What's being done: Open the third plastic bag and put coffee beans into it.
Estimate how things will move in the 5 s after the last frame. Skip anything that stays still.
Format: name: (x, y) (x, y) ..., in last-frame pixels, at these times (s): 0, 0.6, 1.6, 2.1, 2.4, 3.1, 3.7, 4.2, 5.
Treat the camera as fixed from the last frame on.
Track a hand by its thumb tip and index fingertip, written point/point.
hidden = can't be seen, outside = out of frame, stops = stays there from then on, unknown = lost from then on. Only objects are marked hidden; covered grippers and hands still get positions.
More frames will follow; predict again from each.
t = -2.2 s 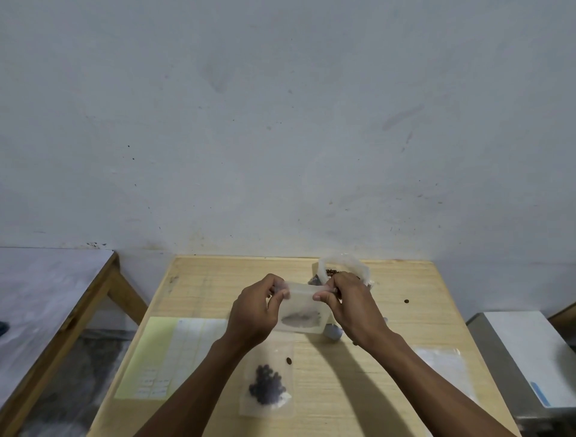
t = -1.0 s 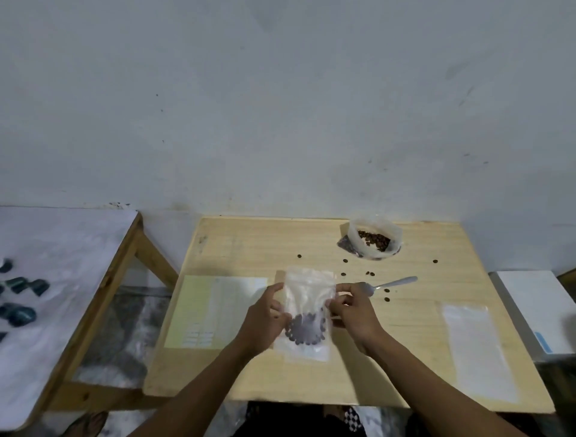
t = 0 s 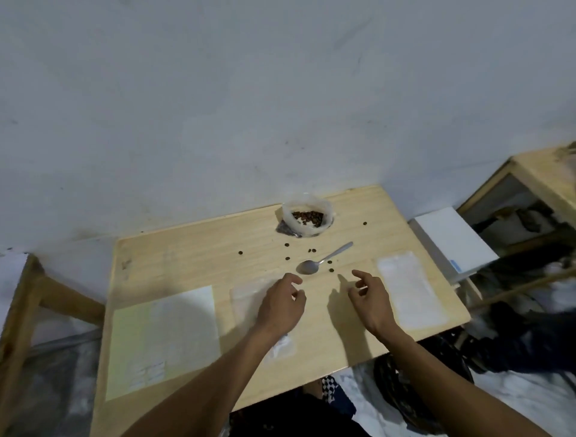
clear plastic zip bag: (410, 288) (409, 281) (363, 239) (298, 235) (286, 228) (289, 245) (296, 239) (300, 248) (295, 242)
left hand: (301, 290)/(302, 283) (398, 296)/(391, 279) (347, 217)/(351, 223) (297, 216)/(298, 223) (287, 228)/(286, 234) (283, 251)/(278, 257) (291, 247)/(287, 230) (295, 252)/(288, 233) (309, 265)/(271, 223)
right hand: (351, 286)/(353, 271) (417, 290)/(426, 280) (377, 253)/(365, 231) (306, 225)/(299, 224) (296, 230)/(288, 235) (305, 238)/(308, 248) (313, 221)/(310, 229) (314, 229)/(315, 237) (306, 232)/(306, 236)

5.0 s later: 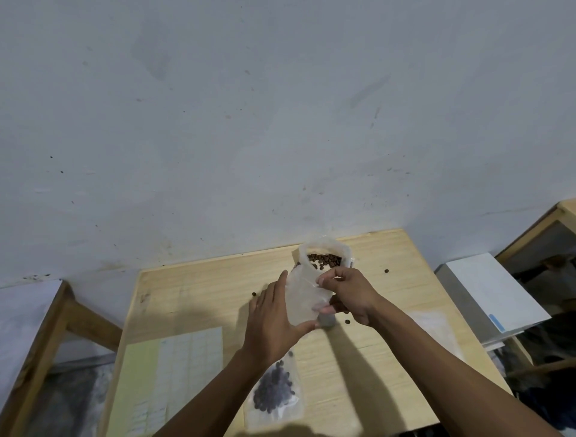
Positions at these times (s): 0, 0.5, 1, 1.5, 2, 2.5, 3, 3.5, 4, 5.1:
clear plastic zip bag: (305, 294) (290, 286) (284, 285) (284, 280) (305, 276) (318, 283) (314, 278) (295, 259) (290, 261) (298, 263)
metal spoon: (328, 320) (328, 320) (336, 307) (340, 265) (346, 242) (340, 263) (345, 258) (339, 241) (324, 238) (333, 265)
left hand: (319, 319)/(284, 270) (296, 305)/(273, 270) (290, 302)/(266, 268) (288, 298)/(267, 265) (305, 291)/(293, 268) (312, 299)/(311, 267) (311, 293)/(305, 263) (298, 275)/(281, 249) (295, 274)/(277, 245) (297, 278)/(285, 252)
right hand: (319, 282)/(318, 286) (342, 286)/(336, 289) (349, 300)/(348, 298) (359, 271)/(352, 267) (363, 241)/(354, 236) (360, 267)/(352, 263) (365, 260)/(355, 255) (369, 239)/(358, 235) (350, 232)/(338, 230) (346, 267)/(338, 265)

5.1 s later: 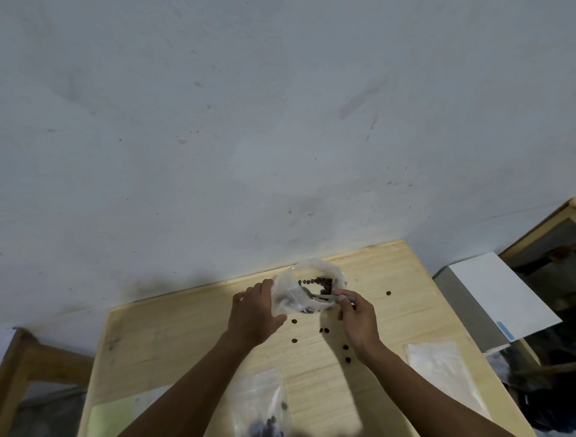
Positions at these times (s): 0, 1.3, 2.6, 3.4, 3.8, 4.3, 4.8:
clear plastic zip bag: (288, 295) (277, 299) (245, 351) (255, 360) (249, 378) (246, 389) (243, 394)
metal spoon: (328, 296) (308, 284) (325, 369) stops
left hand: (287, 313)/(272, 282) (280, 312)/(258, 280) (262, 373)/(228, 331) (239, 340)/(232, 328) (240, 345)/(237, 348) (238, 348)/(235, 353) (223, 353)/(220, 363)
right hand: (343, 296)/(333, 294) (335, 279)/(323, 275) (356, 361)/(360, 369) (277, 329)/(272, 324) (252, 343)/(257, 340) (253, 351)/(260, 357) (266, 359)/(271, 364)

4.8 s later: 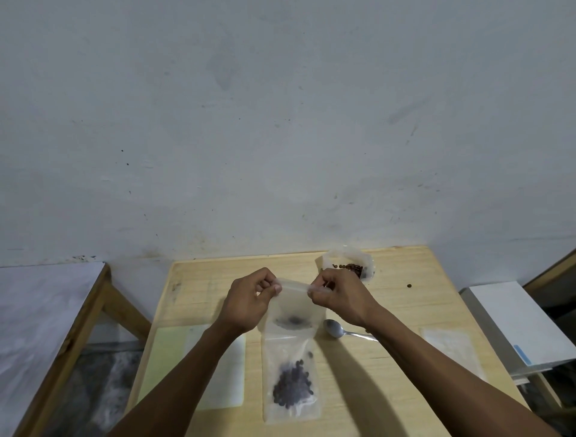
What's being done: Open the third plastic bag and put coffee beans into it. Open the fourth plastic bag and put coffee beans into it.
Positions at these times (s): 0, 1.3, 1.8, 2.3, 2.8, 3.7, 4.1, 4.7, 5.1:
clear plastic zip bag: (294, 311) (292, 362) (294, 374) stops
clear plastic zip bag: (454, 353) (454, 353) (454, 353) (454, 353) (457, 359) (372, 295) (336, 298) (329, 313) (335, 301)
left hand: (277, 287)/(275, 291) (279, 372)/(266, 341) (273, 358)/(264, 340) (399, 351)/(401, 345) (449, 378)/(432, 362) (357, 271)/(362, 279) (329, 281)/(331, 287) (324, 295)/(321, 307) (329, 312)/(323, 314)
right hand: (311, 295)/(315, 298) (306, 368)/(307, 346) (309, 360)/(316, 343) (443, 357)/(454, 344) (460, 372)/(481, 363) (375, 299)/(362, 285) (335, 283)/(335, 289) (335, 299)/(336, 312) (348, 285)/(347, 297)

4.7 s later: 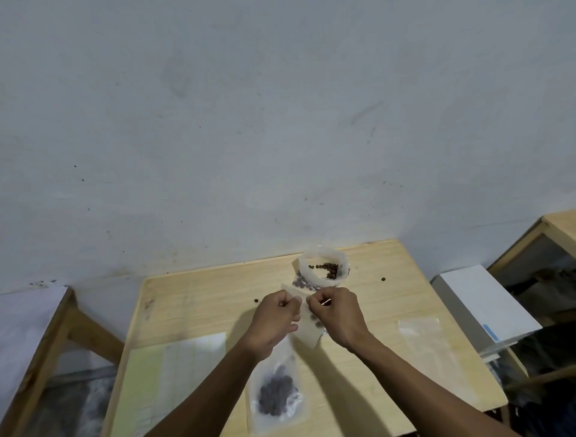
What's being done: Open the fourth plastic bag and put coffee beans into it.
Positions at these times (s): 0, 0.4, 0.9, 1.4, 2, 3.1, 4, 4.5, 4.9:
clear plastic zip bag: (304, 315) (309, 302) (313, 295) (307, 293) (292, 293) (286, 280) (327, 286) (311, 270) (305, 262)
metal spoon: (333, 331) (333, 331) (333, 331) (333, 331) (333, 331) (344, 263) (350, 273) (350, 258) (346, 245)
left hand: (299, 297)/(297, 310) (306, 313)/(299, 316) (314, 299)/(308, 280) (319, 313)/(283, 263) (299, 311)/(275, 273) (293, 299)/(275, 270) (325, 311)/(323, 278) (316, 294)/(302, 263) (312, 284)/(296, 250)
right hand: (311, 300)/(312, 313) (323, 285)/(323, 297) (329, 277)/(323, 284) (318, 283)/(317, 290) (344, 323)/(350, 335) (364, 260)/(360, 256) (361, 272)/(354, 271) (371, 259)/(364, 255) (367, 242)/(359, 239)

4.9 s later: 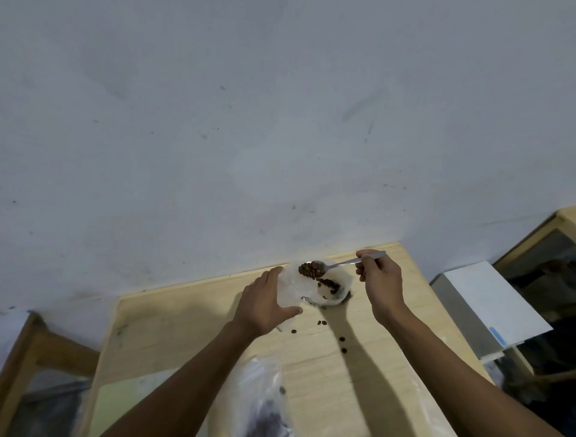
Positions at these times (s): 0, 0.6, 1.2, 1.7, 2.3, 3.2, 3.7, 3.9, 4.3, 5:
clear plastic zip bag: (292, 287) (293, 286) (297, 294) (317, 299) (302, 304) (297, 283) (290, 287) (289, 283) (291, 289) (307, 297)
metal spoon: (340, 263) (326, 267) (346, 274) (342, 283) (346, 282) (348, 265) (317, 280) (316, 273) (369, 261) (360, 292)
left hand: (302, 308)/(284, 266) (304, 309)/(283, 267) (298, 315)/(288, 275) (313, 321)/(316, 278) (298, 329)/(298, 282) (305, 301)/(287, 262) (302, 306)/(283, 267) (301, 301)/(280, 264) (303, 312)/(282, 269) (310, 320)/(299, 279)
right hand: (366, 258)/(356, 255) (347, 254)/(339, 254) (362, 282)/(356, 276) (344, 295)/(337, 292) (359, 287)/(345, 287) (380, 262)/(365, 260) (339, 257)/(324, 264) (343, 249)/(327, 255) (399, 254)/(381, 254) (383, 298)/(369, 296)

